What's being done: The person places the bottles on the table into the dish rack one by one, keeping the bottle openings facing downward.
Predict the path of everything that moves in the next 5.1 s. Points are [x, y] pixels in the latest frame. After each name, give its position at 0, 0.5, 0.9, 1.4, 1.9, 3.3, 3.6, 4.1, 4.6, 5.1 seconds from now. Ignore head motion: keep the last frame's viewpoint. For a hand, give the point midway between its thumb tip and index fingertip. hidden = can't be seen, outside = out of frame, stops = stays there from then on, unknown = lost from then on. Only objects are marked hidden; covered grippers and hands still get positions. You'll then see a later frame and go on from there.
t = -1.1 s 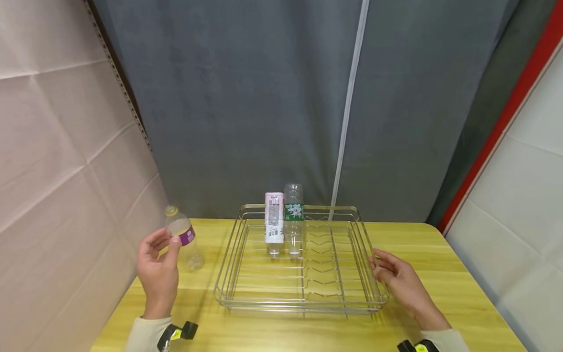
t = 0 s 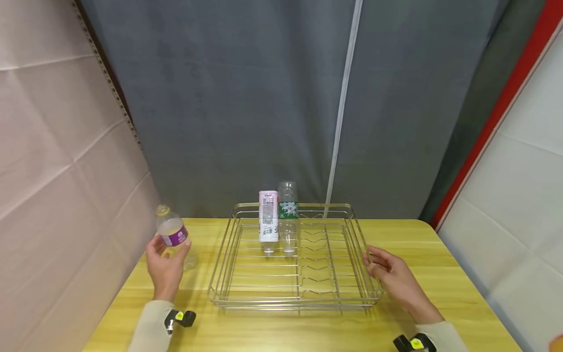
clear plastic bottle with purple label: [177, 238] [178, 237] [177, 236] [175, 229] [181, 222] [225, 225] [242, 230] [271, 248] [284, 262] [287, 266]
left hand: [171, 240] [173, 240] [173, 239] [171, 232] [177, 225] [221, 228] [239, 234] [265, 252] [278, 264] [284, 268]
right hand: [369, 258] [370, 258] [370, 258] [370, 257] [372, 254] [349, 233] [337, 234] [320, 238] [304, 256] [301, 264]

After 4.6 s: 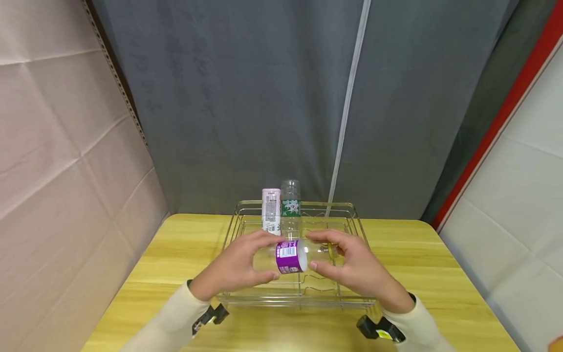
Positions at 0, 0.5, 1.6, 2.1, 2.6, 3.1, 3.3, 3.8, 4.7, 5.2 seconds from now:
clear plastic bottle with purple label: [289, 257] [291, 262] [295, 248] [292, 236] [287, 233] [282, 238] [282, 238] [278, 237] [256, 228] [246, 220]
left hand: [282, 260] [287, 264] [259, 233] [239, 224] [238, 221] [238, 221] [238, 221] [235, 218] [219, 205] [217, 193]
right hand: [308, 253] [305, 260] [317, 248] [319, 242] [312, 244] [303, 255] [303, 254] [306, 252] [339, 237] [353, 230]

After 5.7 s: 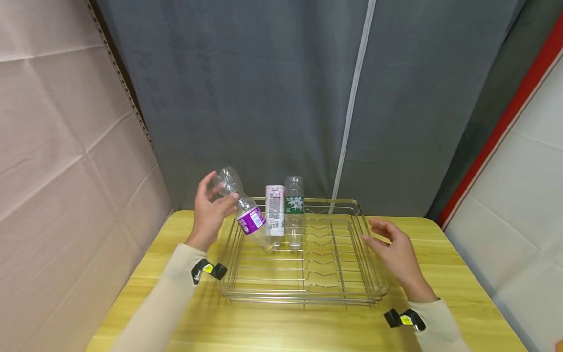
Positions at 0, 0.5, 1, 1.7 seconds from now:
left hand: [224, 183] [230, 181] [239, 181] [248, 183]
right hand: [369, 228] [372, 236] [373, 244] [374, 244]

